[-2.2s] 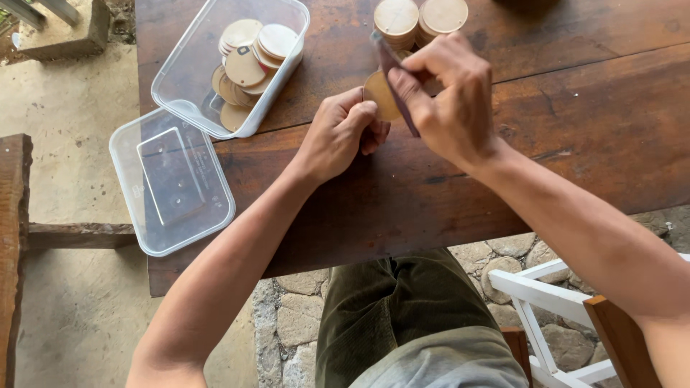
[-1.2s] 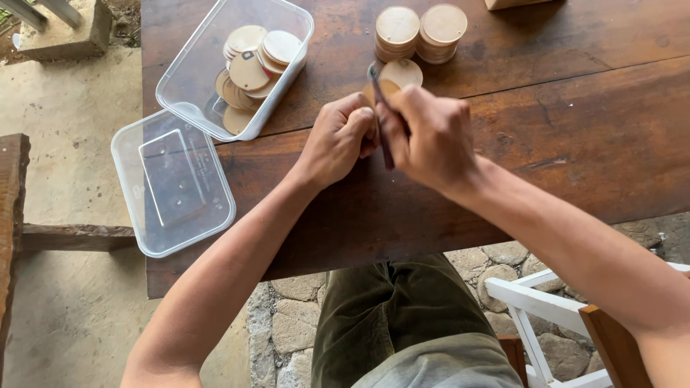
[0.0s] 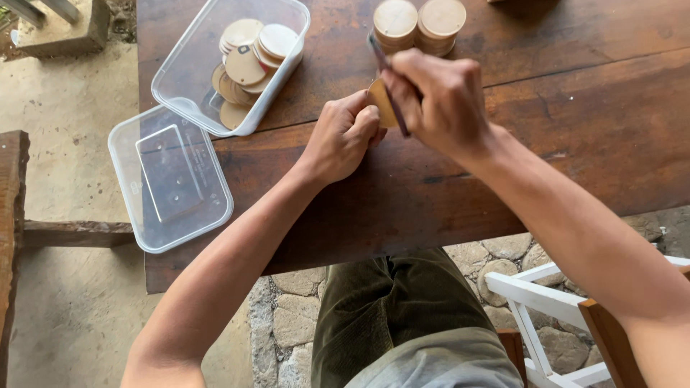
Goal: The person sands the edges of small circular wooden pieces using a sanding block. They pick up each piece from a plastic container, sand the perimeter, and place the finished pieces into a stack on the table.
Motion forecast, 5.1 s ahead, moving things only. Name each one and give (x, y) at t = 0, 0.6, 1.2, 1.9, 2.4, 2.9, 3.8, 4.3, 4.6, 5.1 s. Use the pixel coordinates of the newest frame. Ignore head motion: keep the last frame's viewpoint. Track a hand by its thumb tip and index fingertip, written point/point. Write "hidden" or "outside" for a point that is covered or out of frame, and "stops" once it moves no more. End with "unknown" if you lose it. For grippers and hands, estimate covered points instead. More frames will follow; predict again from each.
folded dark maroon sandpaper: (389, 86) (391, 92) (380, 113) (397, 94) (386, 113) (383, 122) (421, 78) (391, 108) (400, 108) (430, 63)
round wooden disc: (385, 102) (372, 96) (380, 96) (368, 93) (365, 90) (375, 90) (379, 98) (386, 122) (386, 110) (386, 104)
left hand: (372, 113)/(371, 134) (366, 103)/(365, 126) (369, 114)/(373, 130) (362, 102)/(362, 120) (358, 102)/(360, 119) (362, 103)/(359, 119) (367, 108)/(360, 124) (373, 124)/(374, 140) (377, 119)/(371, 136) (368, 117)/(358, 131)
right hand: (387, 70)/(390, 79) (386, 79)/(400, 92) (378, 102)/(379, 105) (392, 81)/(402, 87) (376, 106)/(386, 110) (378, 114)/(381, 111) (422, 61)/(430, 71) (378, 100)/(382, 92) (390, 100)/(396, 92) (426, 36)/(437, 57)

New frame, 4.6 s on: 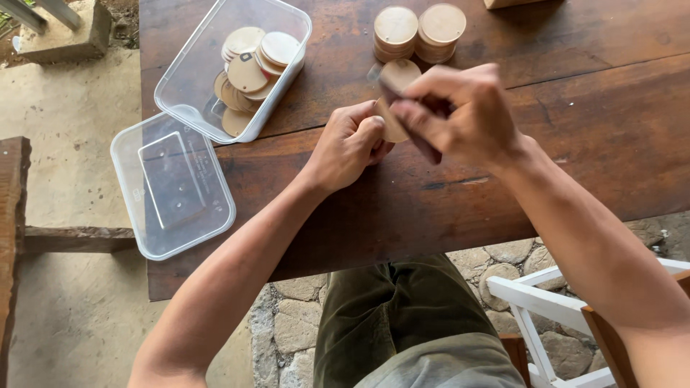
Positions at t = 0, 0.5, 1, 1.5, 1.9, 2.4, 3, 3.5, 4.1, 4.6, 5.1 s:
folded dark maroon sandpaper: (405, 116) (435, 72) (464, 36) (467, 50) (441, 62) (439, 63) (443, 62) (446, 59) (441, 65) (438, 68) (429, 81)
round wooden disc: (392, 119) (393, 112) (399, 74) (412, 75) (412, 75) (403, 77) stops
round wooden disc with printed marks: (247, 72) (247, 72) (247, 72) (247, 72) (247, 72) (247, 72) (247, 72) (247, 72) (247, 72) (241, 40) (391, 98)
left hand: (383, 127)/(376, 144) (374, 125)/(364, 138) (389, 83)/(386, 111) (374, 65)/(373, 82) (375, 85)/(378, 78) (395, 106)/(379, 105) (382, 94)/(378, 88) (228, 83)/(214, 60) (266, 104)/(250, 58) (222, 29)/(225, 47) (377, 83)/(378, 107)
right hand: (396, 108)/(401, 100) (431, 46)/(442, 66) (476, 11)/(471, 21) (482, 27)/(476, 50) (447, 48)/(451, 59) (446, 48)/(444, 60) (449, 44)/(448, 60) (451, 47)/(454, 51) (445, 52)/(448, 59) (441, 53)/(445, 62) (428, 62)/(424, 77)

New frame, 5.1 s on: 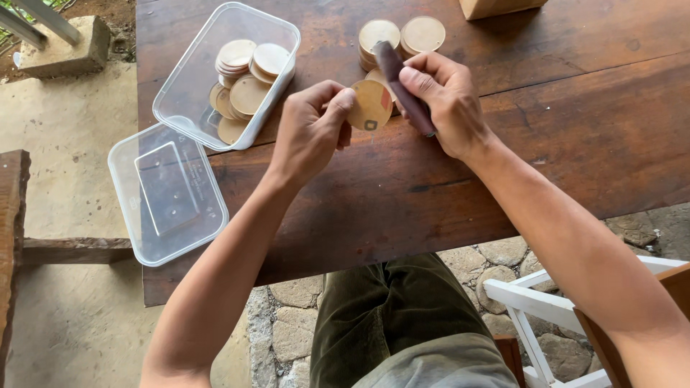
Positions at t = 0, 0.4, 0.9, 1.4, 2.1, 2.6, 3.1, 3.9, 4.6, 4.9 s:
folded dark maroon sandpaper: (404, 88) (406, 87) (394, 94) (384, 108) (378, 120) (378, 118) (373, 132) (378, 111) (396, 121) (373, 140)
round wooden disc with printed marks: (369, 106) (375, 104) (366, 116) (360, 119) (362, 124) (363, 128) (360, 127) stops
left hand: (354, 91)/(358, 114) (371, 111)/(375, 95) (399, 140)/(375, 99) (388, 135)/(374, 115) (392, 145)/(379, 119) (390, 150)/(383, 116) (379, 151)/(381, 113) (381, 147)/(376, 126) (378, 154)/(377, 126) (375, 154)/(382, 113)
right hand: (402, 71)/(400, 85) (385, 91)/(396, 93) (374, 105)/(387, 105) (382, 116)/(365, 83) (377, 116)/(377, 111) (380, 110)/(374, 111) (371, 127)/(356, 124) (370, 110)/(357, 111) (390, 118)/(377, 127) (384, 136)/(360, 133)

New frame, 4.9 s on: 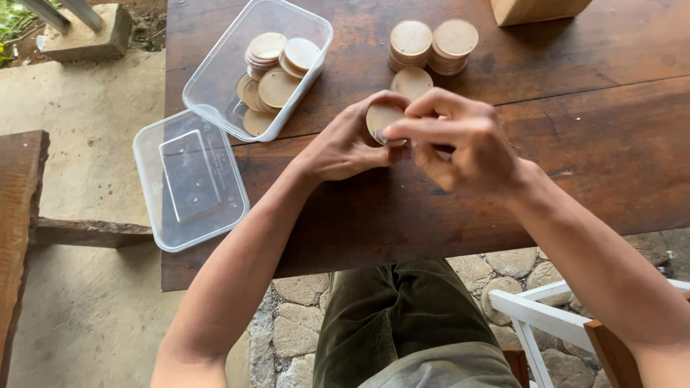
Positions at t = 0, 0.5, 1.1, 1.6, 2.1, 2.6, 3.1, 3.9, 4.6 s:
folded dark maroon sandpaper: (403, 138) (411, 113) (383, 122) (384, 108) (367, 128) (373, 109) (379, 131) (377, 112) (384, 110)
round wooden disc with printed marks: (388, 123) (390, 116) (378, 116) (371, 114) (371, 116) (375, 122) stops
left hand: (404, 153)/(413, 111) (407, 155)/(414, 94) (342, 73)/(391, 88) (331, 72)/(378, 82) (332, 73)/(384, 87) (342, 79)/(392, 93) (337, 73)/(393, 96) (348, 77)/(400, 97) (342, 74)/(397, 96)
right hand: (414, 135)/(391, 130) (404, 108)/(406, 97) (386, 113)/(381, 104) (403, 123)/(377, 96) (387, 139)/(365, 130) (385, 122)/(370, 107) (392, 128)/(381, 135) (395, 107)/(381, 111) (398, 109)/(386, 111)

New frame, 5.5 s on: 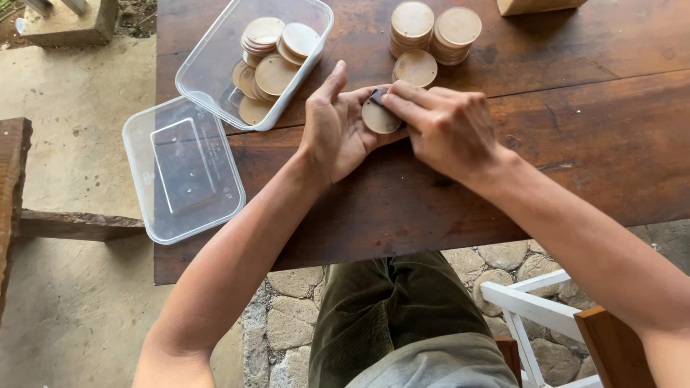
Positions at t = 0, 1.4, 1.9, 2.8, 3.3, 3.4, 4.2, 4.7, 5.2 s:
folded dark maroon sandpaper: (381, 98) (383, 96) (368, 101) (381, 114) (369, 106) (383, 93) (421, 45) (424, 75) (450, 38)
round wooden disc with printed marks: (382, 113) (380, 107) (378, 101) (379, 100) (381, 102) (382, 101) (384, 94) (395, 95) (422, 62)
left hand: (345, 63)/(400, 85) (349, 64)/(401, 84) (342, 65)/(393, 82) (340, 61)/(396, 80) (343, 64)/(395, 85) (345, 61)/(397, 81) (353, 66)/(400, 81) (362, 67)/(412, 80) (408, 105)/(404, 71)
right hand: (406, 110)/(384, 99) (394, 102)/(381, 95) (400, 108)/(376, 102) (403, 121)/(386, 115) (394, 120)/(375, 111) (404, 106)/(386, 97) (418, 76)/(428, 39) (386, 124)/(419, 45) (397, 82)/(449, 11)

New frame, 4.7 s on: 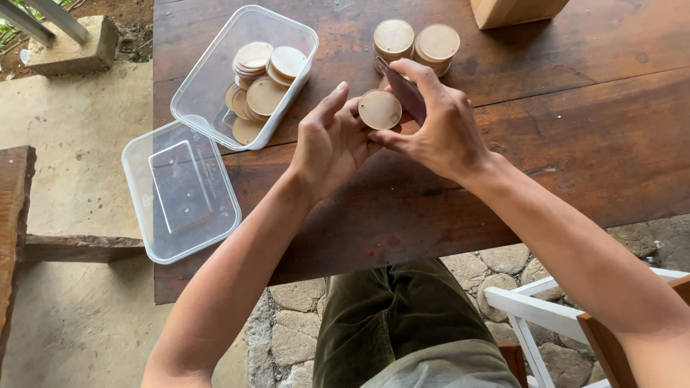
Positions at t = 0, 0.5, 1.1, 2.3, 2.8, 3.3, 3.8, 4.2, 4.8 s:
folded dark maroon sandpaper: (404, 91) (427, 54) (472, 13) (460, 18) (470, 12) (463, 19) (461, 20) (482, 9) (437, 41)
round wooden disc with printed marks: (379, 109) (404, 77) (403, 80) (403, 80) (403, 80) (403, 80) (403, 80) (403, 80) hidden
pale round wooden disc: (254, 55) (254, 55) (254, 55) (254, 55) (254, 55) (254, 55) (254, 55) (241, 19) (412, 82)
round wooden disc: hidden hidden hidden hidden hidden hidden hidden (243, 61) (366, 105)
left hand: (345, 86)/(393, 95) (390, 120)/(385, 88) (552, 294)/(577, 183) (569, 294)/(595, 225) (578, 255)/(599, 223) (253, 72)/(236, 76) (252, 75)/(252, 59) (232, 19)/(230, 9) (395, 89)/(390, 63)
right hand: (372, 138)/(397, 63) (380, 97)/(425, 29) (450, 13)/(464, 14) (445, 35)/(455, 28) (460, 21)/(465, 22) (454, 32)/(460, 31) (450, 34)/(458, 31) (467, 18)/(475, 22) (413, 64)/(426, 67)

